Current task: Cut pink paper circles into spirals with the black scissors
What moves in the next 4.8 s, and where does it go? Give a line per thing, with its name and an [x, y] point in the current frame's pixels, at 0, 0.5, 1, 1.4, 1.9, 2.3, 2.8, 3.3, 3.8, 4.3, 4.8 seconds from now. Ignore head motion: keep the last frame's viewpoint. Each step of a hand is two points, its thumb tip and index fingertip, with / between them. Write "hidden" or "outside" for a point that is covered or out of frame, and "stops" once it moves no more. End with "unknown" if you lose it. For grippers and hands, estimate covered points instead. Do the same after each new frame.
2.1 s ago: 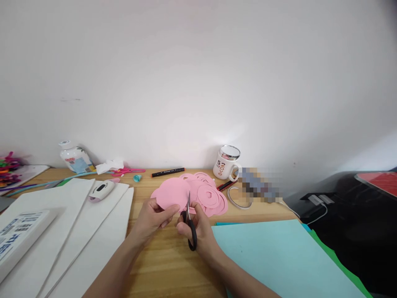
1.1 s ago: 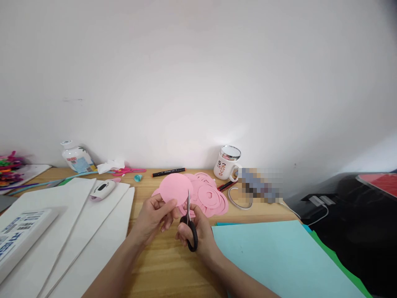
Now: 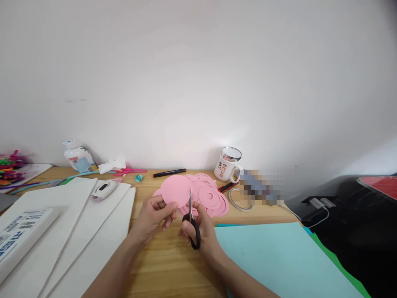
right hand: [178, 221]/[185, 210] [173, 228]/[182, 213] [178, 225]/[185, 209] [177, 223]/[184, 208] [174, 225]/[181, 210] [177, 224]/[185, 206] [176, 223]/[183, 207] [176, 227]/[184, 206] [175, 225]/[182, 209] [174, 229]/[181, 208] [176, 226]/[182, 207]

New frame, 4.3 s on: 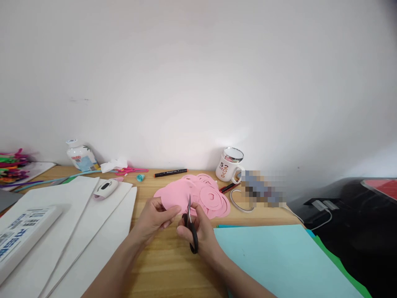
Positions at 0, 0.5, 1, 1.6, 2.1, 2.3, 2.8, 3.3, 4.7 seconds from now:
right hand: [175, 229]/[182, 208] [177, 226]/[184, 207] [174, 226]/[181, 210] [180, 225]/[186, 207] [177, 225]/[183, 208] [173, 228]/[181, 212] [178, 226]/[185, 214] [179, 225]/[183, 215] [174, 235]/[183, 222]

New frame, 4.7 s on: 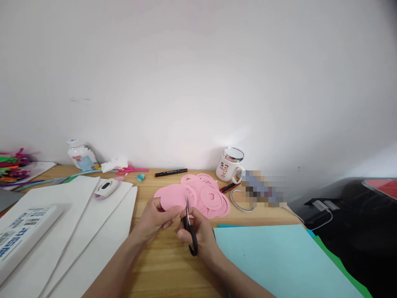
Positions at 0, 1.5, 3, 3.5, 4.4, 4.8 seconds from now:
left hand: [184, 208]/[176, 219] [184, 207]/[173, 215] [180, 200]/[173, 210] [184, 207]/[172, 216] [181, 201]/[174, 210] [184, 209]/[173, 219]
right hand: [174, 234]/[183, 221] [176, 229]/[182, 213] [174, 228]/[181, 211] stops

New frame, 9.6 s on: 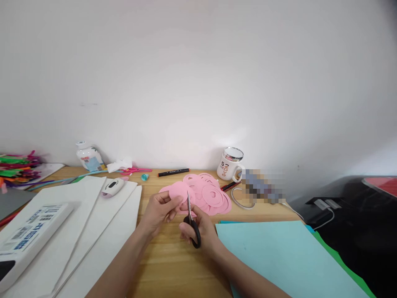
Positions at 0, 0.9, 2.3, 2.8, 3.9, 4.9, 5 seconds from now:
left hand: [184, 198]/[178, 207] [184, 199]/[173, 210] [187, 202]/[179, 212] [184, 196]/[177, 211] [187, 200]/[176, 213] [189, 200]/[181, 215] [187, 198]/[182, 213]

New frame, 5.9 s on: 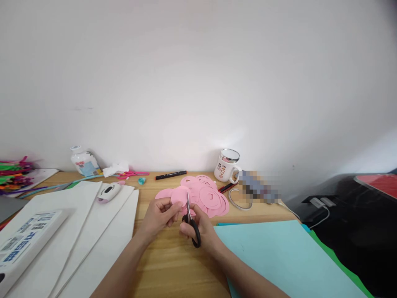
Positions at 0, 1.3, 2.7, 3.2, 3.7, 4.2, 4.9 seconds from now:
left hand: [184, 203]/[173, 218] [186, 204]/[179, 219] [184, 203]/[173, 222] [178, 197]/[172, 215] [185, 206]/[172, 223] [179, 199]/[171, 214] [183, 204]/[175, 221]
right hand: [177, 227]/[182, 212] [175, 234]/[182, 215] [177, 230]/[180, 219] [176, 229]/[178, 215] [175, 236]/[182, 221] [175, 230]/[181, 223] [175, 234]/[181, 219]

